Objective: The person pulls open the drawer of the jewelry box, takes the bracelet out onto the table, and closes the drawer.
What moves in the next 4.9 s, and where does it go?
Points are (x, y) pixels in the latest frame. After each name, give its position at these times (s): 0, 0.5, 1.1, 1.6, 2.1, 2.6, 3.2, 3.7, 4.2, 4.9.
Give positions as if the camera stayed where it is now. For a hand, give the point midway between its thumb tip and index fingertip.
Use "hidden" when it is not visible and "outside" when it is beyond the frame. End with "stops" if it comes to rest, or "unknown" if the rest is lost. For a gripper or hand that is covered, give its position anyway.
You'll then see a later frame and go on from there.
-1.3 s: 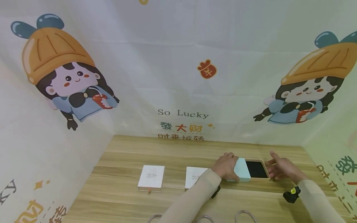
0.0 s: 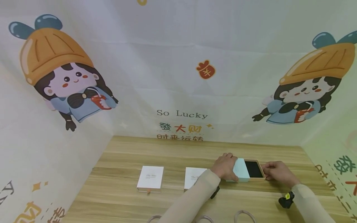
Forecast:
left hand: (229, 165) (229, 165) (229, 165) (229, 164) (229, 165) (231, 163) (223, 165) (220, 164) (222, 166) (217, 163)
right hand: (253, 165) (250, 165) (242, 166) (238, 165) (238, 166) (239, 162) (235, 156) (233, 160) (235, 162) (240, 168)

